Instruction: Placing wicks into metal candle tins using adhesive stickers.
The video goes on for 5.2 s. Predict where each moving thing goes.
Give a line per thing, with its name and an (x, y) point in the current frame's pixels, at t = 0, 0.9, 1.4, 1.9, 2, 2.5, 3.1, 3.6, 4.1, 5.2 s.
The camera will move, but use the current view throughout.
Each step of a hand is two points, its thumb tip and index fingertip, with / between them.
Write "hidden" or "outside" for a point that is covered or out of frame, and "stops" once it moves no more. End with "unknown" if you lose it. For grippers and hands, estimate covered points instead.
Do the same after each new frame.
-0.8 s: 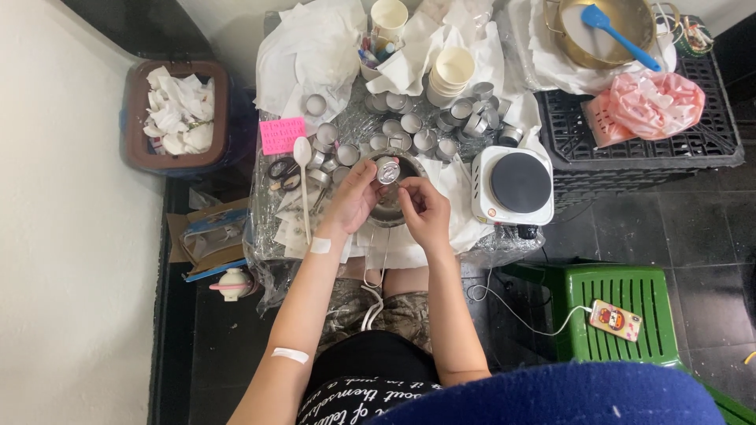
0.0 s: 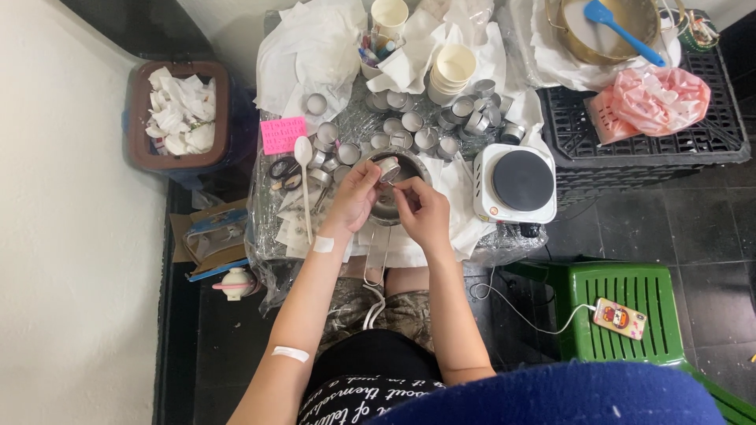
small silver candle tin: (387, 169) (387, 167) (386, 169) (390, 167) (390, 167) (389, 165) (392, 167) (390, 166) (392, 168) (323, 179)
left hand: (373, 168)/(376, 174) (372, 160)/(389, 158) (372, 160)/(388, 158) (378, 158)/(392, 158) (377, 158)/(392, 157) (376, 157)/(392, 158) (377, 160)/(392, 159) (374, 158)/(385, 164) (380, 164)/(381, 171) (317, 151)/(316, 153)
right hand: (396, 191)/(400, 190) (402, 185)/(403, 180) (402, 187)/(402, 184) (400, 187)/(402, 183) (399, 187)/(401, 183) (405, 182)/(406, 178) (409, 181)/(410, 177) (401, 187)/(402, 182) (394, 190)/(395, 186) (409, 189)/(415, 194)

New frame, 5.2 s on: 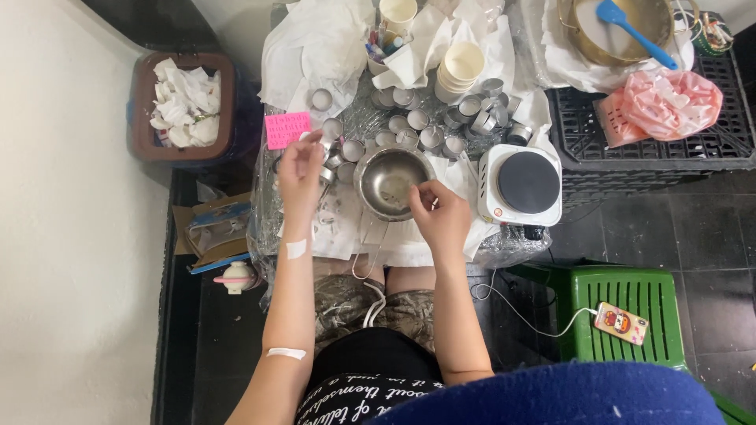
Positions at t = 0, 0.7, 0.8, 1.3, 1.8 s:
small silver candle tin: (321, 99) (326, 103) (331, 103) (362, 109) (392, 166)
left hand: (321, 148)/(319, 151) (326, 117)/(331, 100) (334, 114)/(335, 99) (351, 103)/(359, 93) (376, 155)/(396, 145)
right hand: (412, 188)/(418, 194) (430, 194)/(426, 180) (417, 194)/(410, 181) (410, 188)/(403, 171) (409, 185)/(409, 177)

